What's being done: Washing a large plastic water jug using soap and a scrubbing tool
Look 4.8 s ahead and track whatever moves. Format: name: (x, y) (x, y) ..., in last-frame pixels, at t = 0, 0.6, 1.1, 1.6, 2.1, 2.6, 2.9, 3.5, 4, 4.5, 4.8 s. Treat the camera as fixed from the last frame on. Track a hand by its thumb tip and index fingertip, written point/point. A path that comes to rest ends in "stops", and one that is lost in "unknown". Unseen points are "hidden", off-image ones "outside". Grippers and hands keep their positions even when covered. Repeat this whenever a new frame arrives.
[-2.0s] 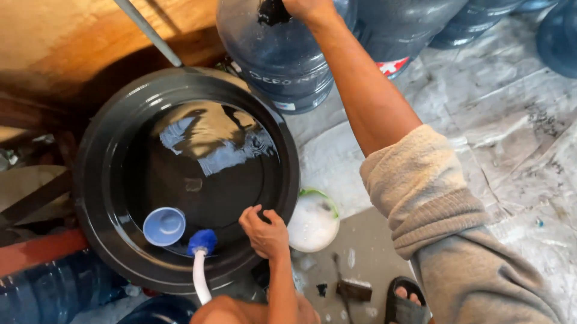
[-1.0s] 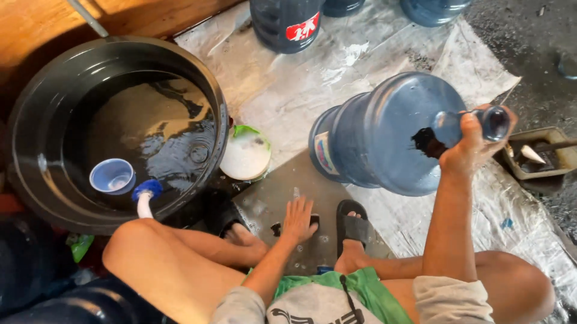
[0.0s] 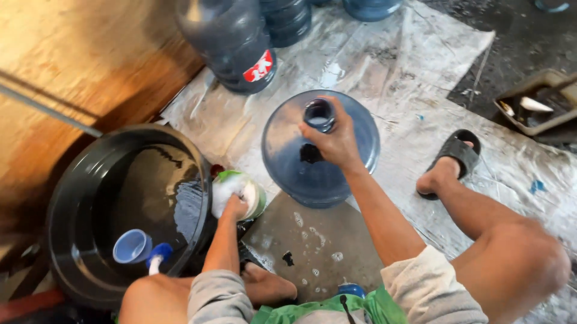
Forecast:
large blue water jug with black patch: (320, 151) (300, 146) (295, 147) (296, 148) (288, 147) (307, 155) (330, 160) (325, 160) (319, 159) (304, 178) (281, 167)
dark rectangular scrubbing pad: (242, 195) hidden hidden hidden hidden (278, 113) (303, 179) (319, 154) (289, 185) (272, 148) (287, 170)
left hand: (247, 202)/(237, 195) (245, 194)/(240, 200) (247, 197)/(247, 199) (249, 198)/(246, 199) (251, 192)/(245, 190) (288, 119)/(279, 99) (304, 161)/(302, 144) (322, 142)/(319, 119) (294, 177)/(269, 151) (283, 153)/(269, 133) (287, 169)/(270, 144)
right hand: (300, 128)/(315, 104) (279, 118)/(289, 99) (278, 118)/(288, 102) (279, 118)/(289, 101) (277, 118)/(288, 101) (285, 138)/(297, 126) (320, 134)/(329, 126) (339, 141)/(348, 133) (351, 139)/(363, 128) (340, 167)/(347, 154) (291, 152)/(297, 139)

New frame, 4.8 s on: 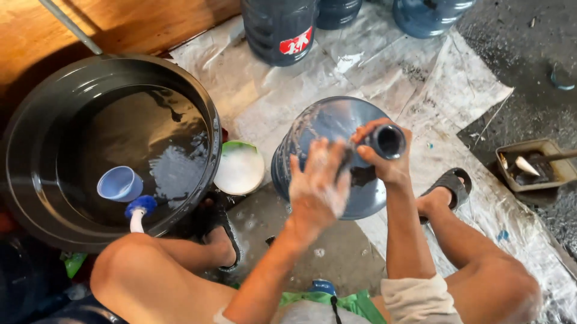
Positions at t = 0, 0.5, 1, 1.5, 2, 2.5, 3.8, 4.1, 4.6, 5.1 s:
large blue water jug with black patch: (335, 158) (357, 163) (358, 162) (359, 159) (353, 171) (347, 170) (333, 157) (337, 154) (352, 155) (346, 153)
dark rectangular scrubbing pad: (343, 164) (335, 115) (334, 140) (328, 156) (319, 137) (324, 180) (331, 207) (337, 195) (330, 191) (371, 165)
left hand: (342, 163)/(338, 133) (334, 128)/(330, 99) (335, 145)/(335, 116) (333, 159)/(328, 132) (334, 171)/(316, 118) (337, 196)/(323, 153) (348, 212)/(310, 165) (352, 210)/(324, 156) (322, 214)/(326, 142) (367, 144)/(360, 118)
right hand: (355, 147)/(362, 135) (354, 137)/(366, 124) (354, 136)/(368, 122) (354, 141)/(366, 126) (345, 172)/(348, 150) (344, 165)/(349, 144) (328, 136)/(338, 122) (329, 142)/(344, 115) (313, 212)/(318, 170) (346, 179)/(379, 148)

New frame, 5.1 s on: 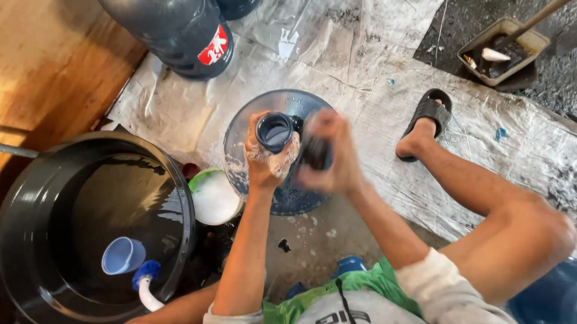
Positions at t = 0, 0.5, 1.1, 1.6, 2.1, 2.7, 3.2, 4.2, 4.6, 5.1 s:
large blue water jug with black patch: (284, 153) (279, 150) (294, 148) (294, 147) (292, 155) (290, 157) (283, 150) (280, 158) (282, 150) (283, 155)
dark rectangular scrubbing pad: (316, 151) (326, 147) (336, 183) (346, 123) (311, 104) (291, 93) (317, 126) (343, 146) (335, 180) (341, 176)
right hand: (298, 175)/(315, 131) (305, 174)/(325, 126) (318, 207)/(342, 160) (338, 149)/(343, 112) (304, 98)/(309, 74) (279, 91)/(284, 70) (317, 135)/(317, 100) (318, 189)/(333, 137) (322, 213)/(329, 160) (324, 202)/(342, 148)

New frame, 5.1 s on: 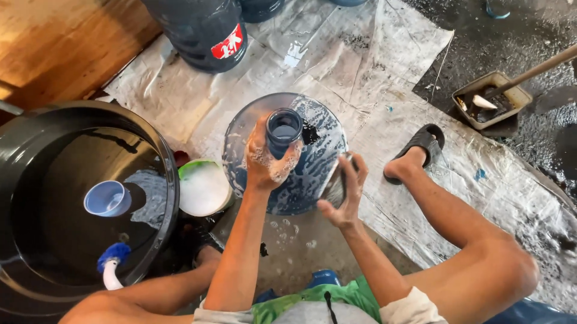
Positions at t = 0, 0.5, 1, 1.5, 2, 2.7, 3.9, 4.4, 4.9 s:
large blue water jug with black patch: (286, 154) (291, 154) (294, 139) (294, 138) (291, 135) (297, 132) (293, 142) stops
dark rectangular scrubbing pad: (335, 185) (351, 160) (323, 185) (310, 165) (312, 145) (330, 88) (318, 181) (341, 168) (344, 113)
left hand: (300, 143)/(283, 116) (307, 115)/(299, 104) (304, 98)/(281, 91) (305, 121)/(292, 103) (302, 118)/(290, 103) (292, 116)/(284, 99) (298, 119)/(284, 111) stops
right hand: (316, 208)/(341, 158) (335, 178)/(359, 137) (305, 198)/(330, 155) (293, 181)/(311, 133) (287, 168)/(309, 117) (317, 95)/(316, 83) (300, 204)/(321, 155) (312, 195)/(348, 152) (337, 113)/(341, 95)

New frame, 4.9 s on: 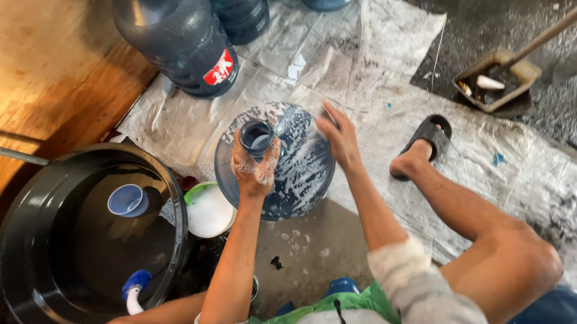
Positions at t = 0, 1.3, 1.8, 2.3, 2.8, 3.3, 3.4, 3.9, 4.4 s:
dark rectangular scrubbing pad: (325, 123) (331, 129) (334, 133) (338, 146) (322, 165) (313, 163) (303, 175) (310, 125) (297, 115)
left hand: (277, 137)/(261, 133) (278, 139)/(265, 134) (274, 135)/(260, 131) (275, 136)/(260, 133) (276, 137)/(259, 136) (277, 137)/(258, 135) (276, 139)/(257, 137) (273, 151)/(245, 133) (274, 155)/(247, 131)
right hand: (314, 126)/(320, 106) (324, 128)/(334, 112) (321, 136)/(337, 118) (324, 152)/(346, 130) (303, 182)/(328, 135) (297, 184)/(310, 133) (291, 201)/(297, 147) (293, 161)/(300, 118) (290, 118)/(295, 95)

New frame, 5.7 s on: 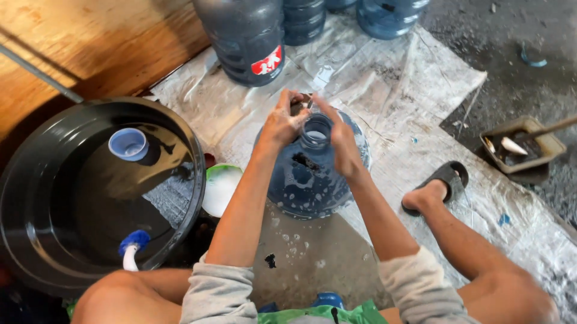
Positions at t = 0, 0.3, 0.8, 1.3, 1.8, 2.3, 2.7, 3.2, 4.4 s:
large blue water jug with black patch: (312, 159) (312, 166) (334, 173) (342, 172) (325, 177) (315, 177) (315, 185) (313, 163) (323, 147)
dark rectangular scrubbing pad: (300, 104) (295, 187) (327, 195) (304, 162) (283, 128) (277, 116) (292, 115) (261, 117) (259, 134)
left hand: (309, 111)/(298, 98) (299, 186)/(290, 154) (334, 193)/(329, 160) (317, 171)/(305, 143) (291, 144)/(278, 118) (289, 136)/(277, 111) (306, 130)/(297, 103) (271, 137)/(262, 114) (271, 149)/(255, 133)
right hand: (325, 127)/(317, 94) (296, 145)/(303, 128) (354, 163)/(365, 149) (378, 158)/(388, 144) (333, 172)/(342, 153) (335, 177)/(340, 158) (341, 185)/(344, 169) (308, 146)/(317, 136) (311, 127)/(319, 115)

